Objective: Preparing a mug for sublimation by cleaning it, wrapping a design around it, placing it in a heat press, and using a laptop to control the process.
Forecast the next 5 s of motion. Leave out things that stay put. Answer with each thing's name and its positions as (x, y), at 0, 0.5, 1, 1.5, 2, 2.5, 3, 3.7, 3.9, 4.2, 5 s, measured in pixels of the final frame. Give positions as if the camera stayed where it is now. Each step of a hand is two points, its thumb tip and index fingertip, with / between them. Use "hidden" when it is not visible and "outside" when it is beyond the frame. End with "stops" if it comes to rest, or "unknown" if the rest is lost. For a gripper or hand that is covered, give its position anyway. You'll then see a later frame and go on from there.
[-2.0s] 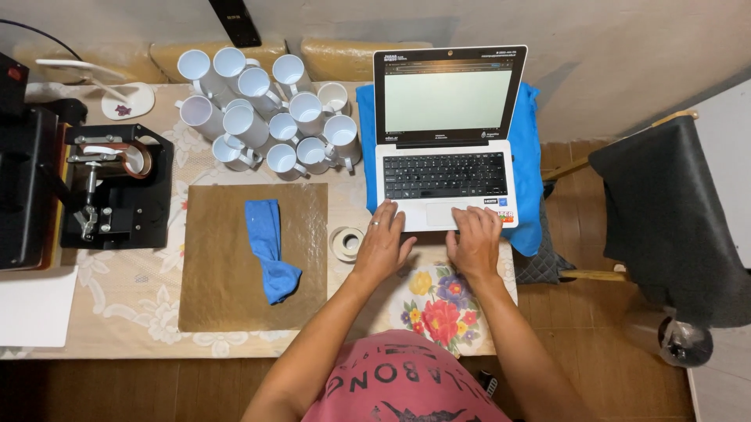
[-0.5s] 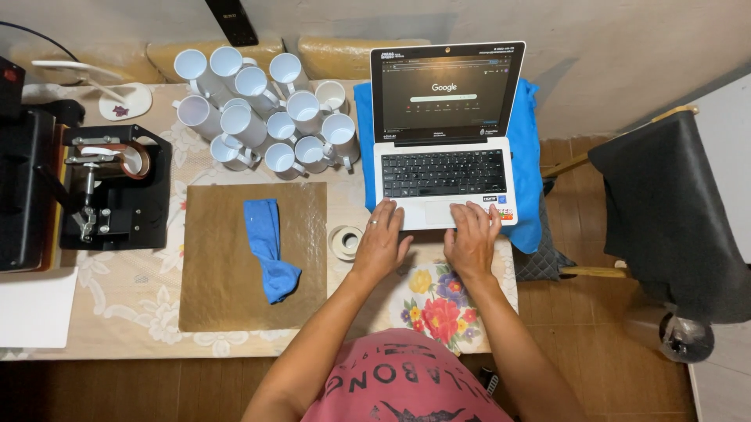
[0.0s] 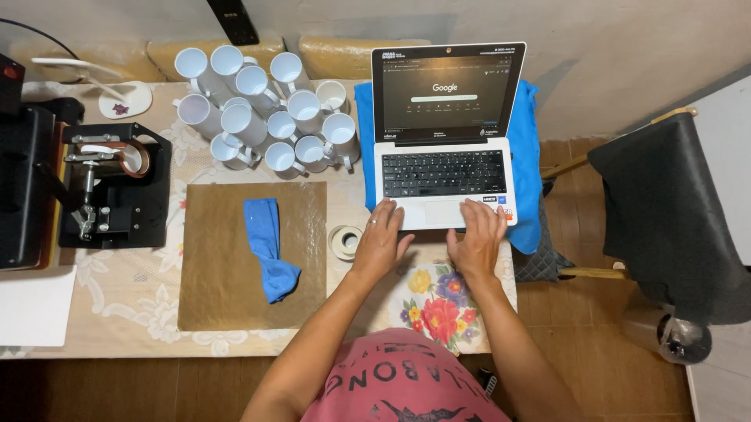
left hand: (413, 236)/(402, 209) (413, 236)/(403, 210) (412, 237)/(403, 211) (412, 238)/(402, 211) (411, 238)/(403, 212) (410, 239)/(403, 213) (410, 240)/(403, 213) (409, 239)/(403, 214) (409, 239)/(403, 214) (409, 239)/(403, 214) (388, 237)/(377, 217)
right hand: (454, 228)/(460, 206) (447, 231)/(453, 210) (443, 231)/(444, 214) (447, 230)/(449, 212) (435, 232)/(435, 212) (442, 231)/(440, 212) (445, 231)/(445, 214) (457, 231)/(466, 208) (471, 230)/(490, 202) (478, 230)/(497, 203) (479, 234)/(500, 208)

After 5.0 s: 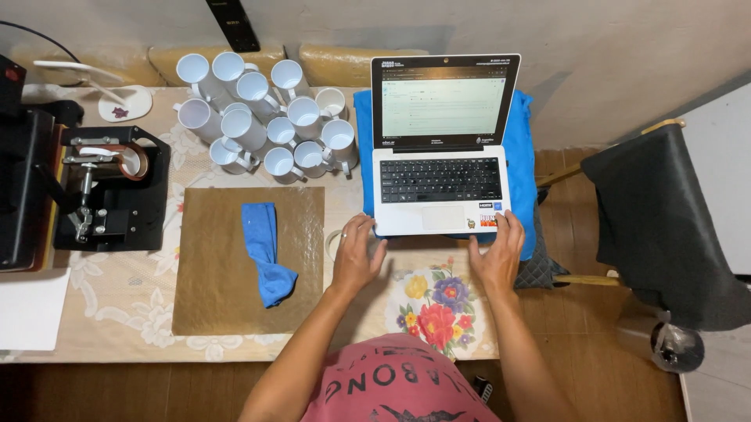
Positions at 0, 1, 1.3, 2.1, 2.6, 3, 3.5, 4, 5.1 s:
left hand: (385, 242)/(375, 221) (400, 245)/(394, 222) stops
right hand: (476, 239)/(496, 214) (448, 233)/(443, 214) (449, 233)/(443, 214) (447, 234)/(433, 216) (456, 234)/(454, 213) (449, 233)/(443, 213) (450, 233)/(444, 214) (448, 234)/(443, 214) (447, 232)/(437, 216)

